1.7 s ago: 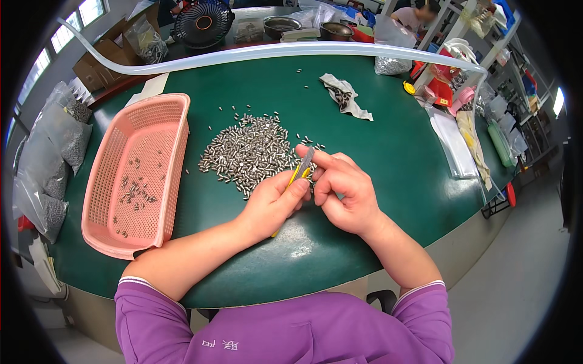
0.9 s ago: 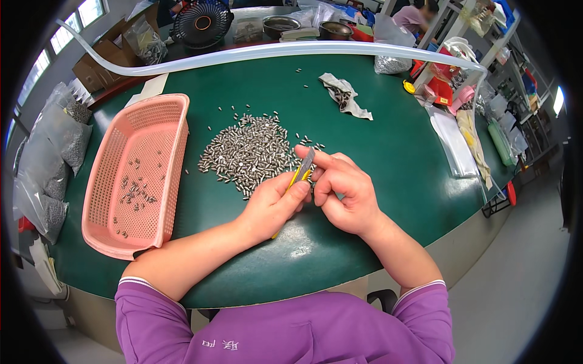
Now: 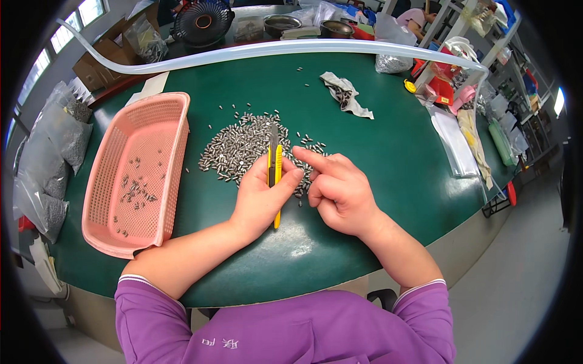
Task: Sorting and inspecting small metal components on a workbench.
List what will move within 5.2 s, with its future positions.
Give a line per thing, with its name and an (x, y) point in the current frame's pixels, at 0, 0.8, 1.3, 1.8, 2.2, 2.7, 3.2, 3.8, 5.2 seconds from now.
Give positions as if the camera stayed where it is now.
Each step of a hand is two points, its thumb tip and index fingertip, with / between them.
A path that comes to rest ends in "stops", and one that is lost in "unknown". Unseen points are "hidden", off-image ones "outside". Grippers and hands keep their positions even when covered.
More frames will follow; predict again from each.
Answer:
right hand: (322, 192)/(324, 199) (308, 201)/(311, 197) (308, 202)/(311, 199) (311, 197)/(313, 194) (307, 202)/(311, 200) (306, 203)/(309, 202) (310, 200)/(312, 198) stops

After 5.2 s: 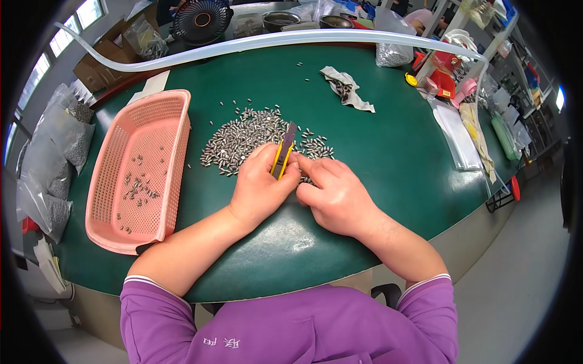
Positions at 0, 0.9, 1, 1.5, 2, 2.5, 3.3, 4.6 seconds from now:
yellow utility knife: (281, 161) (276, 161) (275, 160) (280, 169) (345, 146) (379, 112) (371, 122) (371, 122)
left hand: (293, 165)/(287, 161) (291, 164)/(284, 161) (290, 164)/(285, 160) (290, 156)/(298, 172) (308, 175)/(315, 175) (319, 198)/(325, 202) (297, 167)/(311, 162) (288, 160)/(304, 162)
right hand: (310, 193)/(312, 191) (313, 192)/(315, 192) (314, 191)/(315, 190) (333, 149)/(330, 138) (378, 123)/(352, 119) (374, 114)/(374, 104) (336, 140)/(332, 133) (317, 165)/(316, 159)

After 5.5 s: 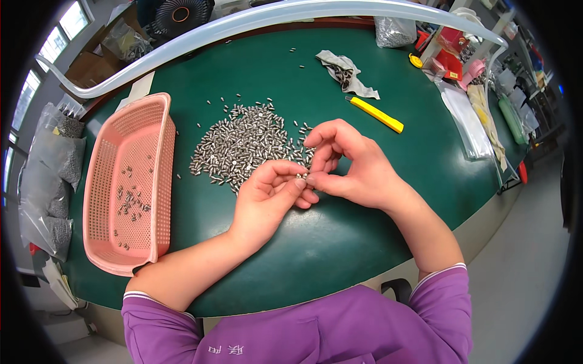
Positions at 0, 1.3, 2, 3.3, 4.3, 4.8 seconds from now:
handful of small metal components: (302, 177) (290, 185) (303, 177) (304, 177) (301, 178) (292, 184)
right hand: (314, 179)/(312, 146) (341, 147)/(337, 140) (310, 175)/(307, 169) (311, 176)/(306, 165) (331, 169)/(328, 162) (332, 167)/(330, 160)

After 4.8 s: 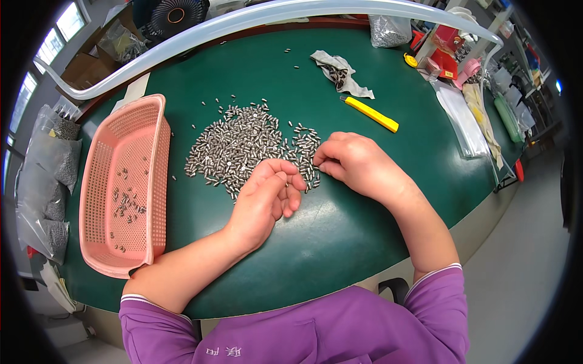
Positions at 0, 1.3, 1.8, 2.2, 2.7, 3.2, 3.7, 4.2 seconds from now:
handful of small metal components: (286, 185) (294, 174) (297, 177) (287, 191) (283, 202) (298, 178) (284, 202) (285, 182)
left hand: (286, 174)/(293, 169) (291, 174)/(302, 169) (295, 175)/(303, 175) (292, 173)/(306, 175) (290, 178)/(302, 170) (296, 179)/(304, 167) (290, 173)/(303, 173) (295, 177)/(301, 172)
right hand: (327, 168)/(324, 160) (322, 169)/(324, 162) (308, 170)/(303, 164) (327, 149)/(321, 136) (325, 159)/(318, 148) (305, 176)/(295, 156) (325, 157)/(321, 148) (307, 175)/(301, 169)

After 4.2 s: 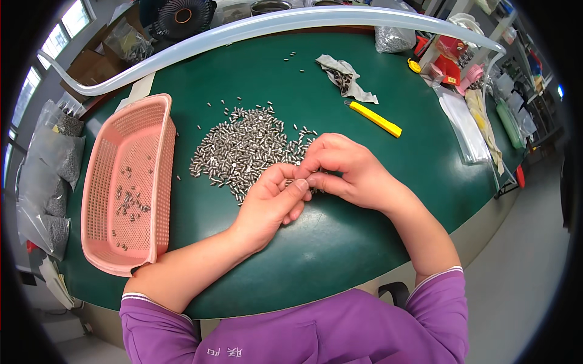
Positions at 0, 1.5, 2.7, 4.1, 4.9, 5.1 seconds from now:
handful of small metal components: (291, 184) (290, 196) (289, 194) (288, 183) (288, 194) (289, 195)
left hand: (300, 180)/(306, 175) (290, 170)/(308, 176) (290, 171)/(305, 177) (302, 180)/(306, 176) (289, 169)/(307, 174) (290, 170)/(307, 175)
right hand: (312, 178)/(306, 171) (328, 166)/(326, 159) (327, 166)/(325, 160) (313, 175)/(310, 168) (325, 164)/(321, 156) (323, 160)/(318, 153)

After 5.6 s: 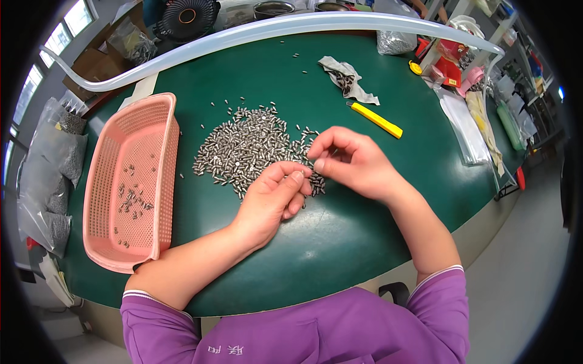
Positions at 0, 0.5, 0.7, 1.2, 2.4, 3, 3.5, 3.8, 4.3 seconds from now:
left hand: (300, 174)/(309, 170) (288, 168)/(307, 172) unknown
right hand: (318, 164)/(315, 153) (328, 155)/(324, 146) (330, 154)/(330, 148) (312, 176)/(307, 169) (370, 131)/(359, 117) (349, 133)/(334, 117) (326, 150)/(323, 140) (324, 151)/(322, 143) (320, 160)/(313, 153)

